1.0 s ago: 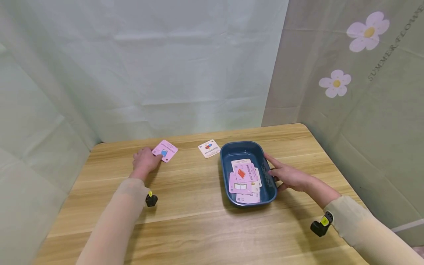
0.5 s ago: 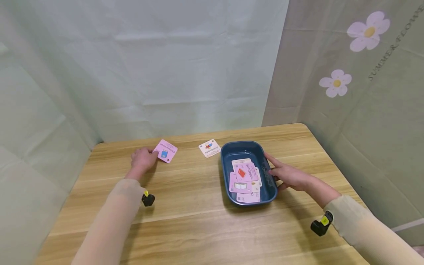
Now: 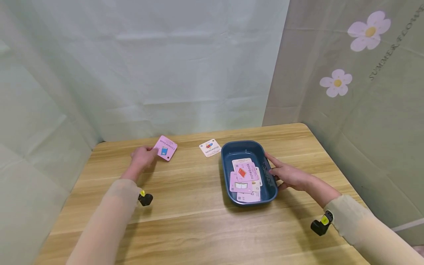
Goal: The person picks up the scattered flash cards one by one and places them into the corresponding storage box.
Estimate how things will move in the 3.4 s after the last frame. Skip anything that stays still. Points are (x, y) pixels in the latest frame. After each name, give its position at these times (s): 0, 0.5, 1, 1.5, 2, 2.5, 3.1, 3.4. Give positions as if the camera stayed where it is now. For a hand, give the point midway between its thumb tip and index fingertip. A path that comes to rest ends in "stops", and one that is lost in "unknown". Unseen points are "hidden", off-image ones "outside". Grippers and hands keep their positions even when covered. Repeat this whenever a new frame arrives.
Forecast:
pink flash card with blue book picture: (166, 148) (166, 145) (169, 143) (174, 141) (178, 140) (184, 140) (191, 141) (195, 141)
left hand: (146, 149) (146, 147) (151, 144) (156, 143) (160, 142) (165, 142) (173, 142) (177, 143)

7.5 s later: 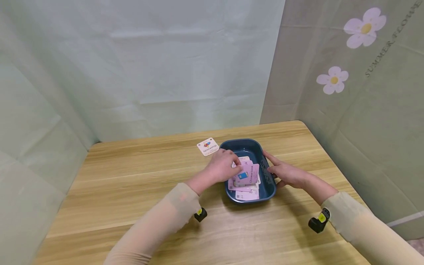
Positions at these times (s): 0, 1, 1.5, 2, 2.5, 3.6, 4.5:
left hand: (234, 169) (237, 171) (235, 168) (235, 166) (237, 164) (238, 157) (235, 148)

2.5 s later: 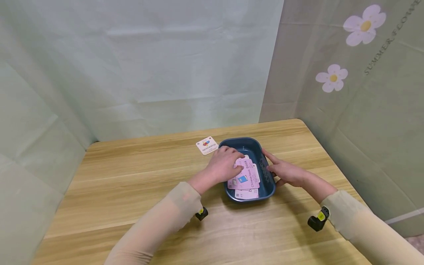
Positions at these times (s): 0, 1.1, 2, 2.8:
left hand: (237, 162) (237, 156) (234, 147) (216, 133)

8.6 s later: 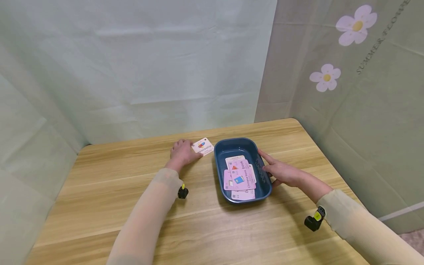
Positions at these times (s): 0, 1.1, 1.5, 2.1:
left hand: (189, 149) (184, 147) (184, 147) (180, 147)

